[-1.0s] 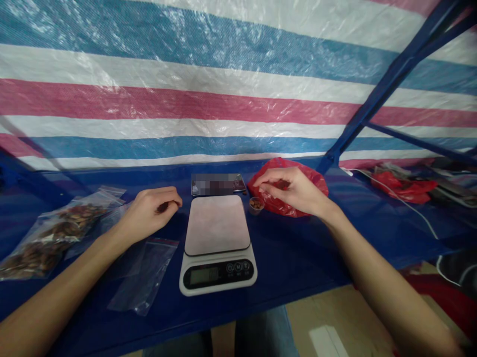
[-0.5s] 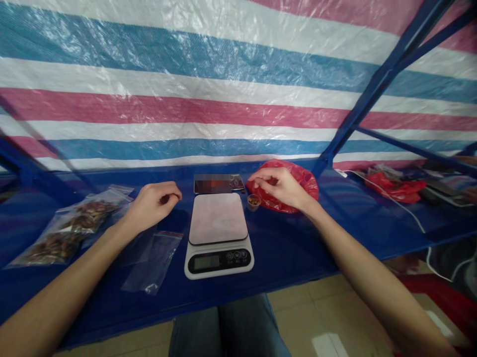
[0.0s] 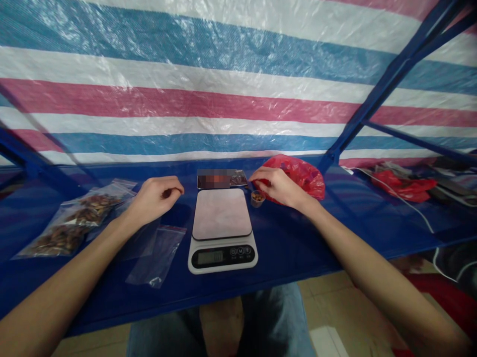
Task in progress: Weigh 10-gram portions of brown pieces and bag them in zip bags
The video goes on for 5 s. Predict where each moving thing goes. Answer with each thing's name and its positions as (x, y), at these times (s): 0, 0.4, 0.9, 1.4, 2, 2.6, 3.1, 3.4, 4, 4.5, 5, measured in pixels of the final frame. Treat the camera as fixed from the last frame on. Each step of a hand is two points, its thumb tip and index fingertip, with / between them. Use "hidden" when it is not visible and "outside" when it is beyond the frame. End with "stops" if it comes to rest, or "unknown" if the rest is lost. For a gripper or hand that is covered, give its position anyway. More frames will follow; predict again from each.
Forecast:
right hand: (259, 182)/(247, 184) (252, 185)/(244, 185) (248, 187)/(246, 190) (257, 186)/(254, 185) (256, 195)/(251, 192) (251, 201)/(249, 199) (252, 199)/(252, 199) (254, 197)/(251, 199) (284, 172)/(275, 173) (289, 166)/(283, 165) (291, 169)/(285, 166)

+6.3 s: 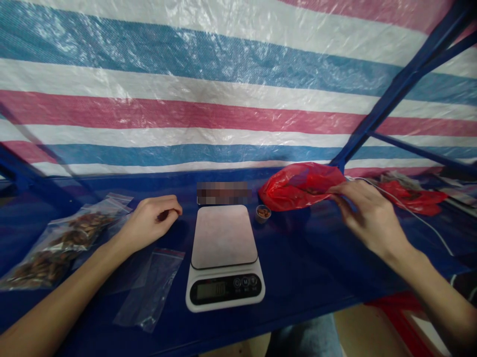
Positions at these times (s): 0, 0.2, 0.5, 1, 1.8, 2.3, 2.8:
red plastic bag: (302, 186) (306, 191) (306, 194) (304, 205) (298, 198) (295, 195) (291, 195)
right hand: (333, 198)/(321, 196) (337, 200)/(326, 196) (337, 202)/(329, 198) (321, 223)/(314, 231) (301, 202)/(288, 197) (289, 191)/(283, 197) (290, 184)/(286, 186)

